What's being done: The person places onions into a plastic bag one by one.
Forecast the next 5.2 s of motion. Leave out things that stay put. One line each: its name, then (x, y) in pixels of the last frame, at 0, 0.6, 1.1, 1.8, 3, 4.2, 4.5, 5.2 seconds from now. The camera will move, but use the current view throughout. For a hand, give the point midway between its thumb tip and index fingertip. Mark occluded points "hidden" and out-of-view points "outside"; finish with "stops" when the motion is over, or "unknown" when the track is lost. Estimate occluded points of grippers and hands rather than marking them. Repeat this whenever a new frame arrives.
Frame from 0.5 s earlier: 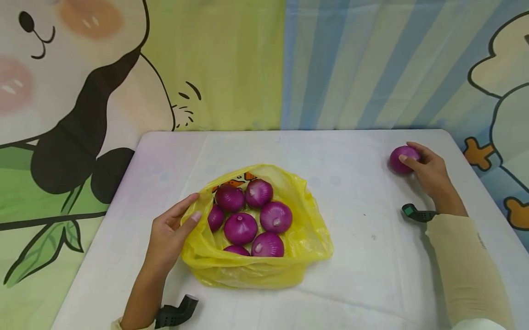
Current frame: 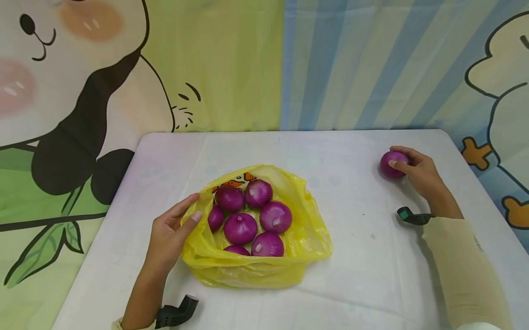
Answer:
purple onion: (394, 164) (369, 163) (352, 163) (324, 170) (258, 199) (218, 228) (219, 226) (222, 227)
left hand: (196, 205) (195, 205) (195, 205) (194, 206) (194, 206) (189, 202) (186, 202) (185, 201)
right hand: (390, 152) (363, 154) (346, 156) (319, 167) (250, 200) (203, 233) (205, 230) (213, 225)

